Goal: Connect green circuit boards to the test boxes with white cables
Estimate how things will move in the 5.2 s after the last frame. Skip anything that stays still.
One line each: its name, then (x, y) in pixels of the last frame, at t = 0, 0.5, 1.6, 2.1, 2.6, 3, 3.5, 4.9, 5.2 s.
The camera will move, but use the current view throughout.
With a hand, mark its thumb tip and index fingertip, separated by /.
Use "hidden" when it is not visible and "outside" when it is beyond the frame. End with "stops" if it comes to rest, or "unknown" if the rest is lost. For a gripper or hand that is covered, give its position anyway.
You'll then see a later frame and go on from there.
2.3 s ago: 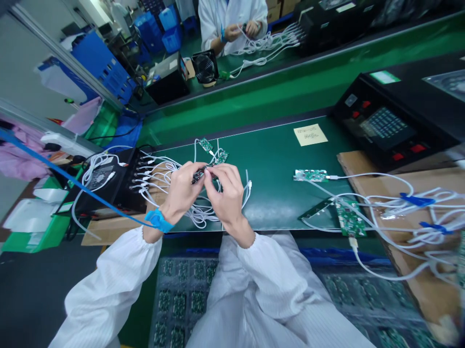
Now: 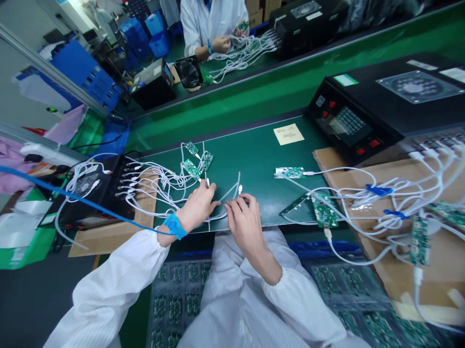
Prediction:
green circuit board: hidden hidden hidden hidden (205, 171) (212, 167) (215, 164) (216, 170) (213, 168)
white cable: (218, 215) (219, 214) (228, 195) (230, 186) (223, 205) (223, 204) (225, 204) (227, 207) (226, 203)
white cable: hidden (237, 192) (224, 220) (215, 219) stops
left hand: (216, 201)/(215, 192) (213, 200)/(217, 190) (225, 204)/(226, 203) (226, 207)/(228, 199) (211, 160)/(210, 155) (215, 150)/(212, 146) (218, 146)/(214, 144) (223, 168)/(211, 169) (217, 165)/(208, 167)
right hand: (227, 206)/(225, 207) (223, 197)/(221, 199) (233, 210)/(235, 207) (227, 192)/(226, 193) (227, 189)/(227, 183) (224, 188)/(220, 193) (225, 188)/(220, 194) (227, 188)/(222, 189) (231, 180)/(228, 168)

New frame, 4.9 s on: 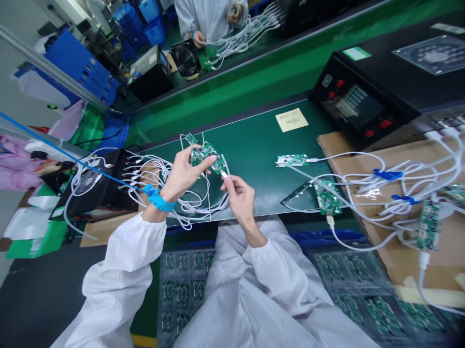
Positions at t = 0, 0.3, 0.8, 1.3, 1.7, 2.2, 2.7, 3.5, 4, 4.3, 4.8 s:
green circuit board: (214, 159) (211, 157) (217, 146) (217, 146) (223, 143) (239, 148) (225, 149) (224, 158) (220, 151) (222, 151) (224, 154)
green circuit board: (198, 156) (193, 153) (204, 160) (201, 158) (216, 172) (200, 160) (197, 160) (194, 158) (199, 163) stops
left hand: (221, 156)/(209, 158) (214, 154)/(205, 157) (224, 160)/(217, 157) (220, 156)/(217, 158) (235, 174)/(229, 179) (214, 157)/(215, 156) (214, 151)/(216, 149) (212, 149)/(214, 149) (213, 151)/(214, 151) (212, 148)/(213, 149) (215, 147)/(216, 150)
right hand: (225, 177)/(221, 179) (230, 169)/(227, 157) (218, 160)/(217, 160) (219, 160)/(217, 157) (225, 154)/(223, 159) (232, 145)/(235, 141) (227, 149)/(220, 138) (224, 151)/(215, 141) (219, 156)/(214, 140) (224, 152)/(217, 139) (226, 152)/(217, 139)

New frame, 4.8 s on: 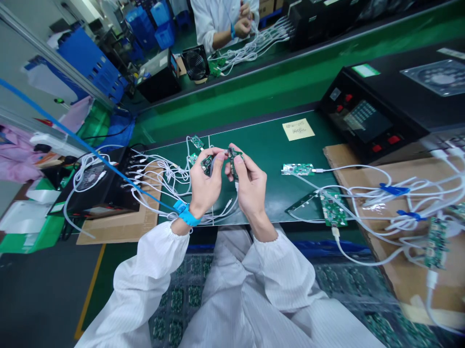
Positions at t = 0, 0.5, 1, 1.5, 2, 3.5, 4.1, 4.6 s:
green circuit board: (208, 164) (209, 164) (210, 164) (212, 161) (213, 161) (204, 224) (192, 200) (208, 184)
white cable: (234, 207) (232, 206) (231, 205) (232, 205) (232, 208) (236, 193) stops
left hand: (227, 152)/(226, 155) (225, 153)/(225, 154) (224, 154)/(224, 154) (228, 152)/(229, 154) (232, 157)/(228, 155) (217, 225)/(219, 219) (194, 176)/(205, 187) (202, 158)/(213, 169)
right hand: (236, 158)/(228, 144) (233, 159)/(229, 144) (229, 163)/(225, 147) (235, 157)/(228, 147) (232, 158)/(227, 150) (264, 195)/(259, 200) (222, 204)/(215, 207) (217, 207)/(212, 211)

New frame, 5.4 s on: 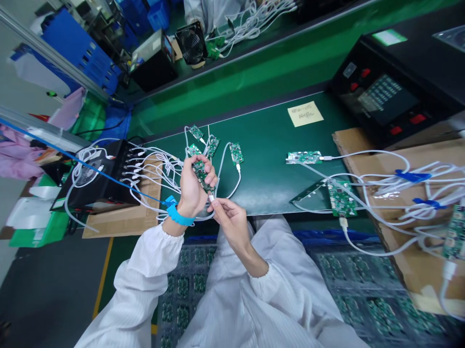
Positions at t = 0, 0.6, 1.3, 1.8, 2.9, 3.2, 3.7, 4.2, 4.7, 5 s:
green circuit board: (201, 175) (203, 181) (219, 183) (231, 178) (241, 185) (240, 184) (242, 185) (242, 185) (244, 184) (240, 184)
white cable: (211, 208) (215, 209) (211, 212) hidden (217, 202) (218, 199) (214, 206) (221, 202) (214, 205) (223, 201)
left hand: (198, 154)/(204, 163) (199, 159)/(205, 172) (213, 163)/(226, 182) (232, 178)/(228, 185) (229, 199)/(228, 207) (224, 196)/(224, 192) (231, 216)/(239, 212) (217, 215)/(220, 207) (234, 221)/(245, 216) (223, 193)/(227, 183)
right hand: (213, 201)/(209, 205) (216, 202)/(211, 204) (215, 202)/(216, 195) (229, 188)/(229, 186) (240, 178)/(243, 181) (240, 177)/(242, 180) (242, 180)/(247, 178) (244, 180)/(248, 178) (245, 180)/(250, 176) (245, 179)/(243, 165)

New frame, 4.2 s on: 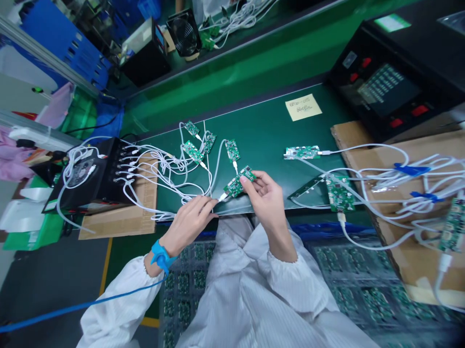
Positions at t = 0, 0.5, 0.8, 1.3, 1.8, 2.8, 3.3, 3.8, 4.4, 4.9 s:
green circuit board: (239, 183) (242, 182) (237, 181) (230, 188) (230, 189) (230, 189) (227, 188) (229, 190) (233, 195) (234, 192)
white cable: (218, 200) (213, 204) (221, 199) (217, 211) (218, 214) (217, 219) stops
left hand: (214, 214)/(218, 205) (232, 219)/(243, 214) (219, 191)/(224, 181) (222, 175)/(225, 172) (225, 176)/(226, 175) (222, 179)/(229, 177) (223, 181)/(228, 179) (224, 183)/(229, 182) (135, 199)/(106, 200) (130, 204)/(138, 199)
right hand: (241, 177)/(245, 175) (242, 177)/(247, 172) (242, 176)/(240, 162) (230, 185)/(227, 167) (232, 185)/(227, 168) (231, 185)/(225, 170) (231, 186)/(224, 171) (230, 187)/(224, 176) (232, 184)/(240, 170) (252, 215)/(247, 222)

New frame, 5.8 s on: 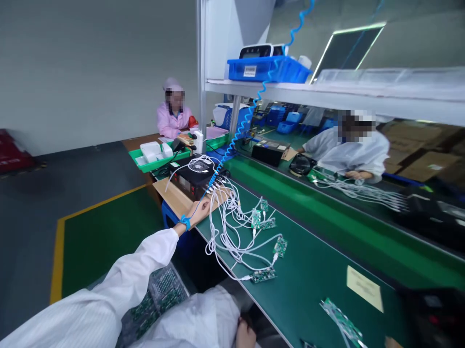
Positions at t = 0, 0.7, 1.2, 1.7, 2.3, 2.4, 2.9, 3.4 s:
left hand: (211, 203)/(210, 209) (212, 204)/(211, 207) (224, 208)/(224, 211) (314, 294)/(313, 299) (312, 301)/(313, 302) (312, 301)/(313, 302) (316, 305)/(316, 311) (317, 309)/(316, 314)
right hand: (244, 315)/(239, 322) (222, 308)/(224, 302) (245, 307)/(255, 315) (265, 345)/(254, 337) (276, 341)/(269, 347) (274, 338)/(266, 345) (255, 327)/(250, 347) (231, 341)/outside

